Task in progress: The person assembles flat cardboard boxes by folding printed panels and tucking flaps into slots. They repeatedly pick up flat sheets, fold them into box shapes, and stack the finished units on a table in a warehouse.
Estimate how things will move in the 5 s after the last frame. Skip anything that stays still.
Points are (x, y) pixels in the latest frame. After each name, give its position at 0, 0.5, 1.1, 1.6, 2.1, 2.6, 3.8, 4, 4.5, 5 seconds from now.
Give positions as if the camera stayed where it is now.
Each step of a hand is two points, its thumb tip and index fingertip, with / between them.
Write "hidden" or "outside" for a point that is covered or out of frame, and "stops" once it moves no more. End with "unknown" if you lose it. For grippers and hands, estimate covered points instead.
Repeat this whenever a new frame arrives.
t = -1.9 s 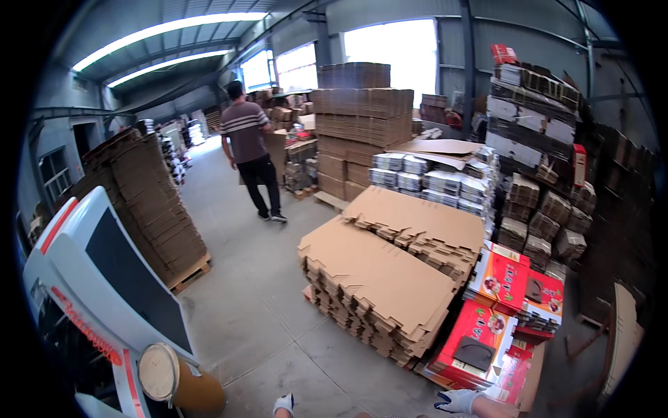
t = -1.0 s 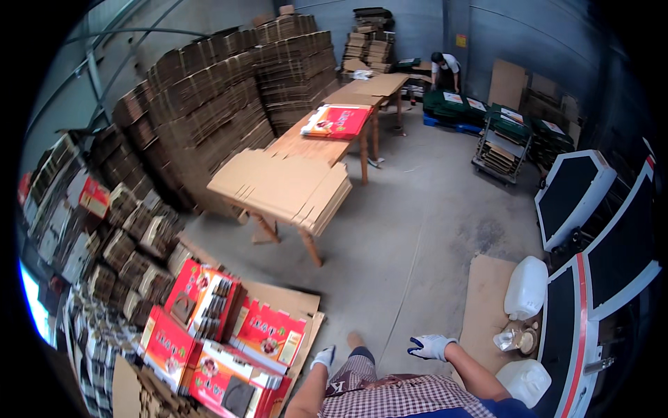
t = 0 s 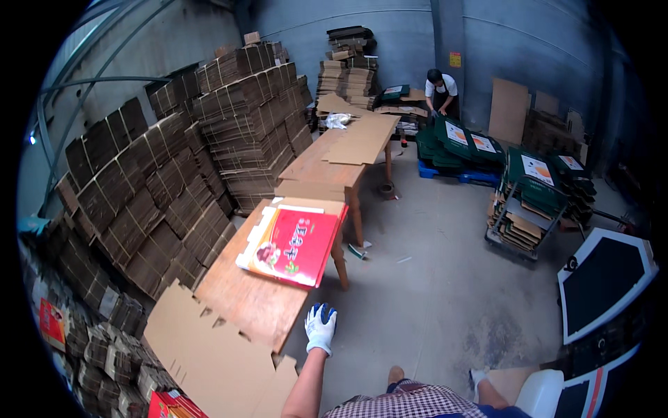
red printed cardboard box blank: (293, 240) (289, 236) (289, 241) (286, 236) (286, 247) (283, 255) (280, 248) (290, 224) (286, 341) (286, 341)
red printed cardboard box blank: (362, 139) (362, 139) (362, 139) (362, 139) (362, 139) (362, 139) (362, 139) (362, 139) (341, 148) (343, 153)
left hand: (336, 313)/(325, 305) (292, 239)/(281, 238) (292, 230)/(283, 230) (294, 230)/(286, 231) (292, 229)/(282, 227) (293, 232)/(284, 233) (285, 239)/(273, 239) (293, 225)/(276, 225) (308, 239)/(292, 234) (310, 238)/(292, 233)
right hand: (469, 368)/(470, 375) (398, 231)/(398, 234) (316, 186)/(311, 191) (284, 216)/(276, 212) (286, 221)/(277, 218) (286, 229)/(278, 225) (327, 243)/(324, 241) (332, 206)/(330, 205) (337, 185)/(342, 173) (357, 187)/(351, 183)

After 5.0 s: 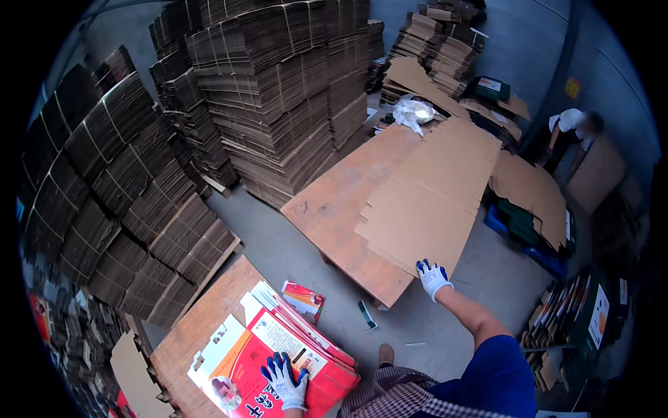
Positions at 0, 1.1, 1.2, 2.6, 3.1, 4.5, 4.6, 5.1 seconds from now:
red printed cardboard box blank: (433, 196) (260, 374) (259, 374) (240, 378) (242, 395) (238, 387) (237, 385) (242, 382)
left hand: (308, 373)/(285, 355) (286, 377)/(276, 366) (283, 379)/(275, 368) (250, 411)/(244, 397) (242, 406)/(232, 410) (293, 351)/(275, 342) stops
right hand: (428, 277)/(422, 261) (341, 349)/(332, 323) (341, 350)/(330, 324) (346, 352)/(342, 322) (321, 366)/(319, 337) (291, 319)/(283, 307) (276, 319)/(265, 304) (277, 323)/(264, 303)

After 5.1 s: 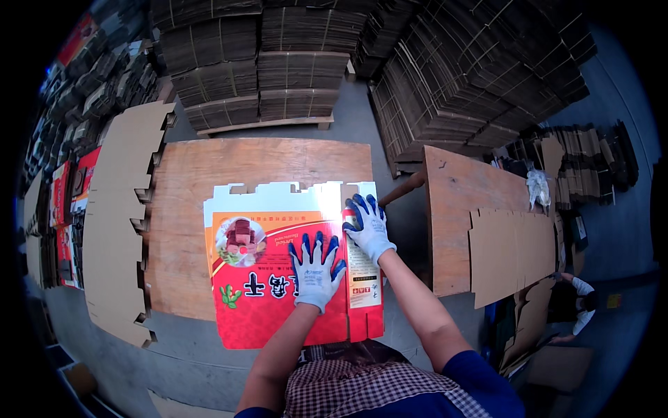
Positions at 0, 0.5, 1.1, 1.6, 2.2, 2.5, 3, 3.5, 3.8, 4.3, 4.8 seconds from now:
red printed cardboard box blank: (295, 268) (298, 264) (309, 274) (302, 277) (292, 272) (282, 264) (274, 284) stops
left hand: (342, 268)/(336, 245) (343, 273)/(337, 252) (332, 262)/(326, 241) (210, 253)/(190, 253) (239, 262)/(218, 256) (243, 264)/(219, 261) (213, 313)/(209, 309) (318, 416)/(323, 410) outside/(280, 417) outside outside
right hand: (345, 227)/(349, 201) (343, 206)/(353, 187) (339, 285)/(349, 263) (367, 265)/(388, 257) (377, 251)/(373, 249) (374, 249)/(366, 253) (375, 235)/(372, 236) (312, 246)/(299, 236) outside outside outside

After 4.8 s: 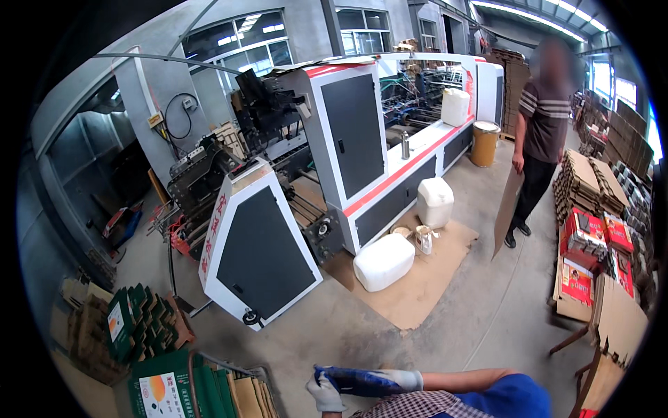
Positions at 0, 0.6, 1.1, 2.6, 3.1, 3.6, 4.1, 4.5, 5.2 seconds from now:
left hand: (321, 368)/(326, 365) (308, 305)/(316, 306) (233, 287)/(243, 287) (239, 321)/(253, 309) (186, 328)/(199, 316) (159, 348)/(166, 339) (162, 368)/(165, 378) (211, 399)/(219, 414) (322, 404)/(349, 412)
right hand: (372, 393)/(350, 370) (326, 314)/(312, 303) (327, 313)/(316, 315) (247, 313)/(256, 314) (200, 319)/(208, 320) (169, 347)/(176, 347) (166, 354)/(163, 356) (216, 365)/(213, 370) (288, 389)/(288, 390)

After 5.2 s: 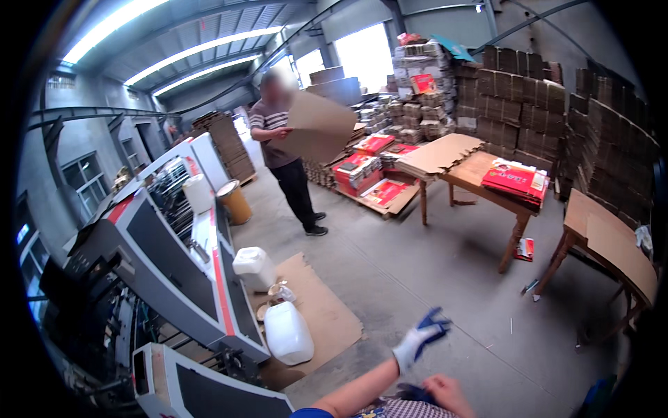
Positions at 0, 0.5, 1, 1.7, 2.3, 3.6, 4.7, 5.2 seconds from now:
left hand: (439, 332)/(442, 313) (474, 341)/(473, 331) (502, 290)/(504, 292) (504, 275)/(503, 273) (507, 272)/(507, 271) (517, 270)/(516, 268) (580, 240)/(582, 236) (528, 182)/(525, 179)
right hand: (429, 380)/(430, 383) (482, 327)/(478, 319) (510, 305)/(511, 298) (519, 261)/(519, 258) (515, 285)/(511, 282) (497, 261)/(491, 258) (575, 246)/(589, 239) (581, 257)/(586, 247)

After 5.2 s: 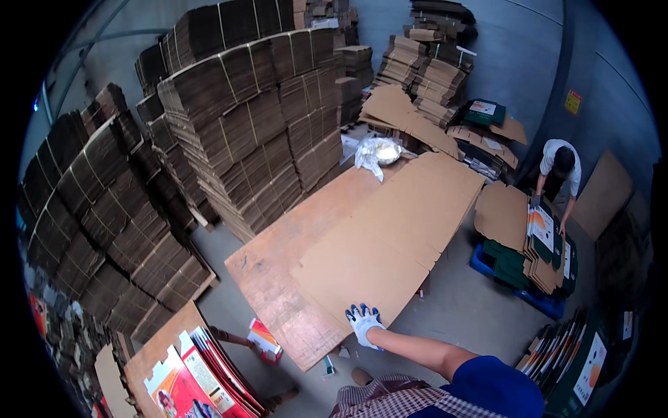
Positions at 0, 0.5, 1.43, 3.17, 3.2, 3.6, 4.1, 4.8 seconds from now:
red printed cardboard box blank: (391, 238) (395, 257) (180, 381) (163, 401) stops
left hand: (211, 404)/(201, 398) (209, 402)/(199, 391) (238, 410)/(226, 395) (220, 387)/(206, 374) (219, 387)/(206, 374) (216, 392)/(203, 378) stops
right hand: (367, 337)/(349, 311) (363, 307)/(349, 287) (228, 396)/(222, 379) (286, 346)/(289, 334) (285, 347)/(287, 338) (217, 369)/(217, 363) (209, 373)/(196, 356) (201, 369)/(194, 353)

